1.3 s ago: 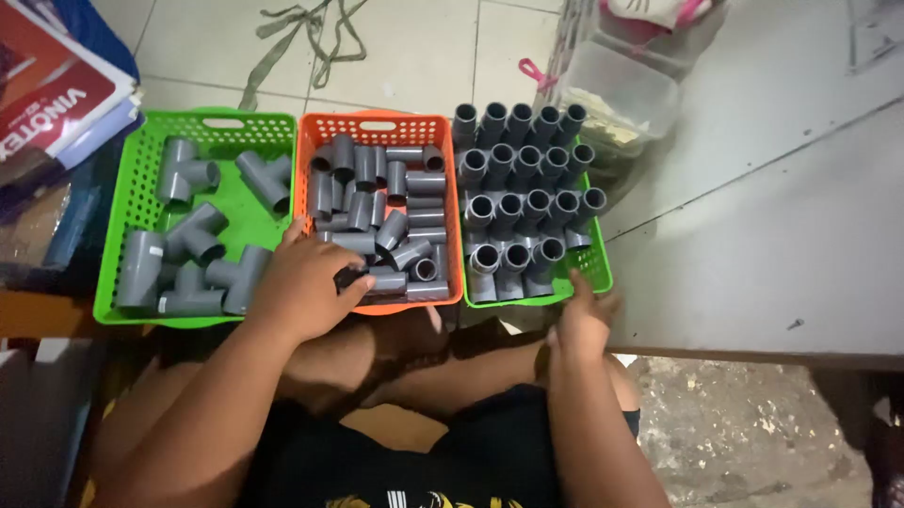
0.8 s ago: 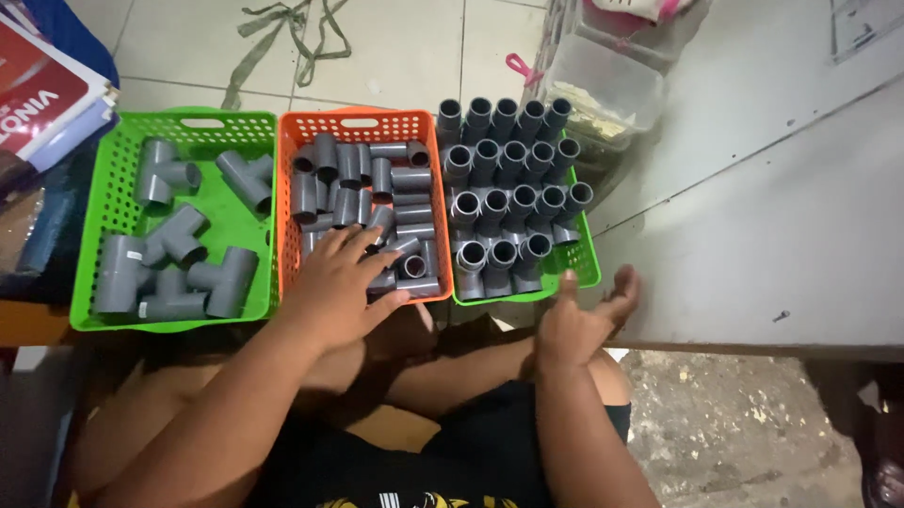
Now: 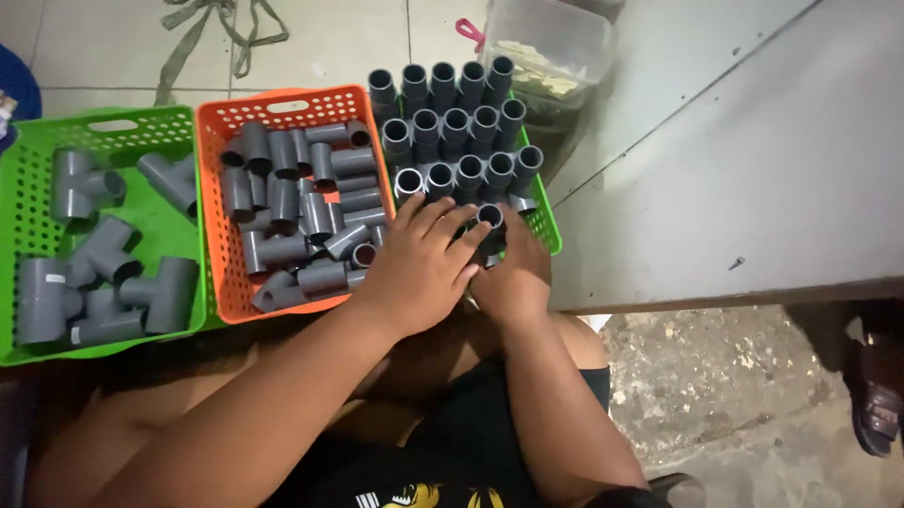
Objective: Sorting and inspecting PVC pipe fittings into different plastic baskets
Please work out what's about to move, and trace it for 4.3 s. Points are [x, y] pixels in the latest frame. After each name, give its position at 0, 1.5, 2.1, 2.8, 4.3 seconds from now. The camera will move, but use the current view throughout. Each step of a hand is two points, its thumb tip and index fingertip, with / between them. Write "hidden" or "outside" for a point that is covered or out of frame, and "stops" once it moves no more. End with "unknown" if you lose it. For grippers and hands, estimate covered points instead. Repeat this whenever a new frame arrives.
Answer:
gray PVC tee fitting with pipe stubs: [489, 230] [508, 220] [496, 200] [247, 209] [232, 215]
left hand: [479, 268]/[489, 225] [447, 258]/[464, 222] [440, 262]/[447, 205] [281, 266]/[247, 232] [221, 242]/[139, 188]
right hand: [475, 245]/[499, 207] [502, 229]/[532, 199] [495, 218]/[520, 172] unknown

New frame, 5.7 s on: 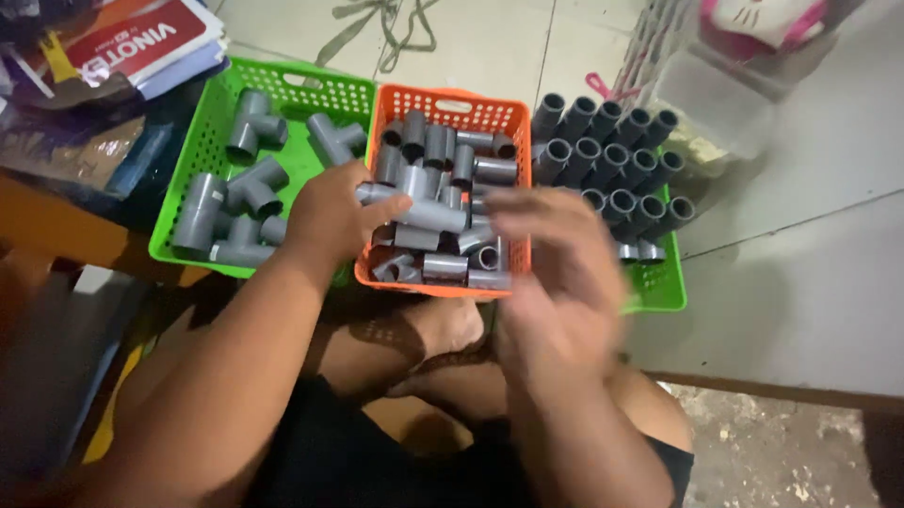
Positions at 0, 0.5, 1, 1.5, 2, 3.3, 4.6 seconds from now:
left hand: [404, 200]/[369, 197] [404, 201]/[369, 195] [401, 195]/[369, 187] [404, 218]/[383, 197] [400, 221]/[383, 192] [401, 222]/[386, 194] [394, 224]/[382, 179]
right hand: [503, 275]/[497, 229] [644, 491]/[624, 459] [450, 221]/[484, 180] [466, 210]/[461, 217] [467, 227]/[470, 186] [477, 229]/[479, 195] [478, 226]/[479, 203]

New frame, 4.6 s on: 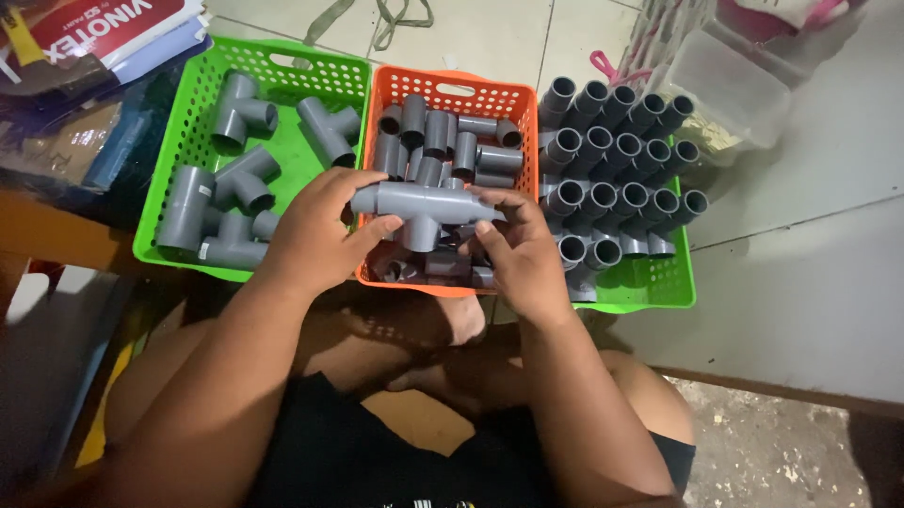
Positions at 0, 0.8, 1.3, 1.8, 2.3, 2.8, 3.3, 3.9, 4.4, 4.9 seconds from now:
left hand: [394, 222]/[381, 175] [393, 215]/[378, 179] [389, 214]/[379, 177] [379, 200]/[366, 208] [382, 195]/[371, 211] [376, 195]/[364, 203] [388, 220]/[368, 172] [384, 198]/[366, 196] [397, 229]/[369, 182] [396, 225]/[367, 192]
right hand: [484, 224]/[484, 199] [482, 227]/[486, 189] [493, 205]/[476, 190] [471, 235]/[473, 209] [472, 233]/[483, 209] [471, 224]/[471, 196] [476, 220]/[467, 202] [464, 241]/[468, 206] [480, 218]/[476, 192] [467, 233]/[471, 204]

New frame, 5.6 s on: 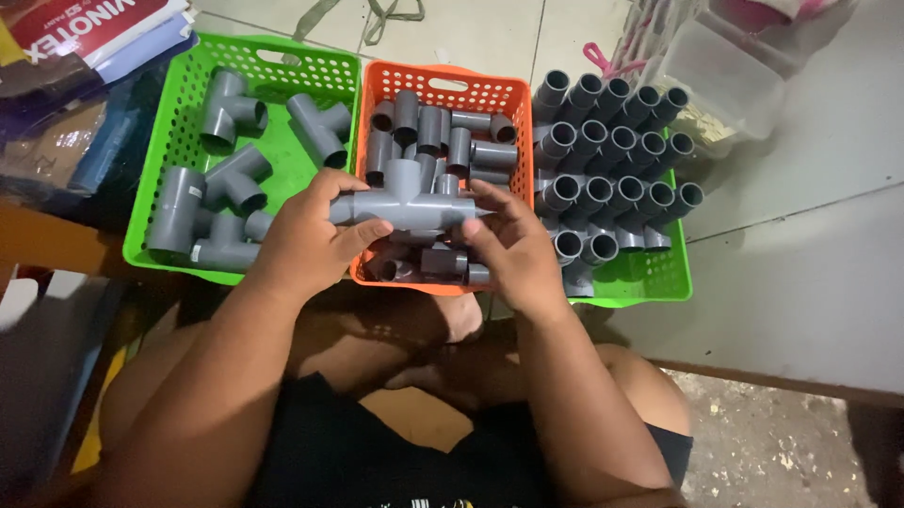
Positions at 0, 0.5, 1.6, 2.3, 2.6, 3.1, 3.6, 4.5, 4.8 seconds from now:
gray PVC tee fitting with pipe stubs: [404, 206] [406, 210] [406, 214] [410, 216] [419, 215] [427, 206] stops
left hand: [386, 221]/[357, 187] [388, 220]/[357, 192] [384, 214]/[359, 196] [386, 215]/[363, 190] [396, 230]/[386, 189] [356, 360]/[355, 341] [363, 319]/[333, 313] [400, 205]/[387, 183] [405, 201]/[392, 185]
right hand: [466, 225]/[474, 187] [467, 226]/[467, 189] [461, 236]/[464, 206] [466, 241]/[464, 199] [455, 240]/[455, 201] [466, 225]/[467, 191] [466, 223]/[467, 189] [477, 213]/[470, 186] [484, 218]/[473, 190]

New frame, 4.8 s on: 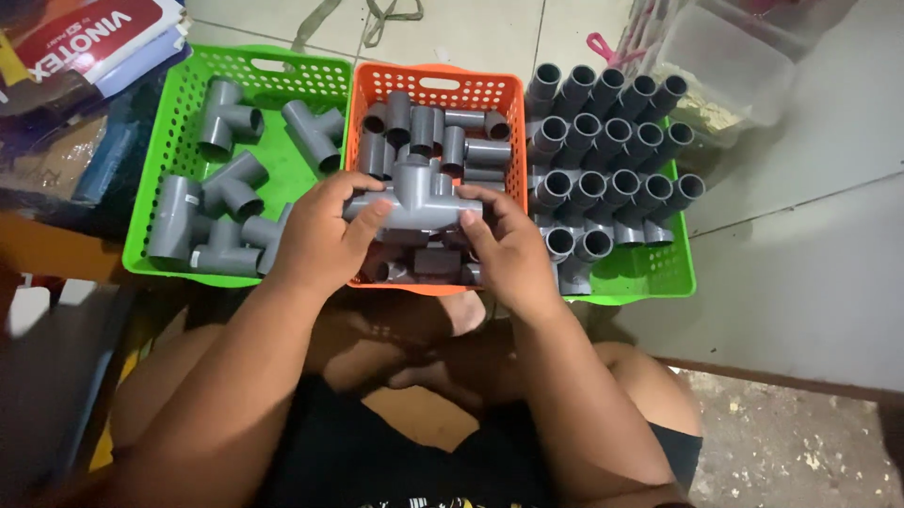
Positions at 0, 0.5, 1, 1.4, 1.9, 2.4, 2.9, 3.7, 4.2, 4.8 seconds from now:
left hand: [390, 200]/[379, 185] [384, 203]/[377, 187] [396, 211]/[386, 192] [378, 193]/[337, 153] [369, 209]/[360, 169] [369, 207]/[365, 170] [385, 211]/[360, 182] [430, 273]/[411, 222] [361, 244]/[370, 225] [362, 260]/[350, 197]
right hand: [472, 215]/[461, 187] [468, 208]/[462, 182] [452, 230]/[452, 193] [480, 269]/[494, 241] [633, 288]/[648, 287] [627, 320]/[629, 306] [669, 289]/[650, 303] [520, 339]/[551, 310] [655, 314]/[648, 313] [618, 281]/[610, 292]

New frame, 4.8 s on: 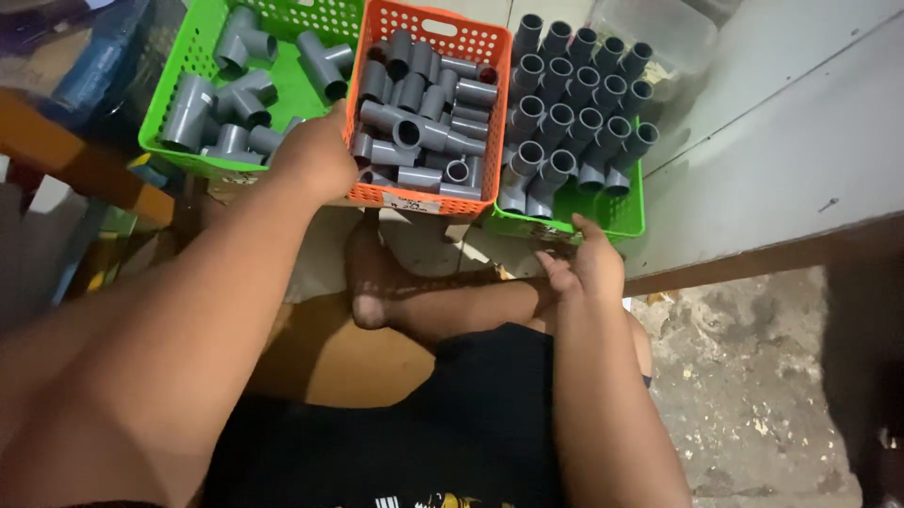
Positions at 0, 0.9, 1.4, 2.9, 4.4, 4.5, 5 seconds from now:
left hand: [344, 165]/[336, 107] [339, 166]/[336, 111] [339, 165]/[339, 96] [377, 258]/[389, 263] [351, 226]/[359, 218] [377, 245]/[383, 247] [398, 127]/[410, 104]
right hand: [581, 213]/[575, 233] [579, 218]/[576, 232] [583, 224]/[581, 225] [585, 218]/[564, 235] [530, 217]/[495, 237] [486, 229]/[472, 255] [433, 154]/[443, 141]

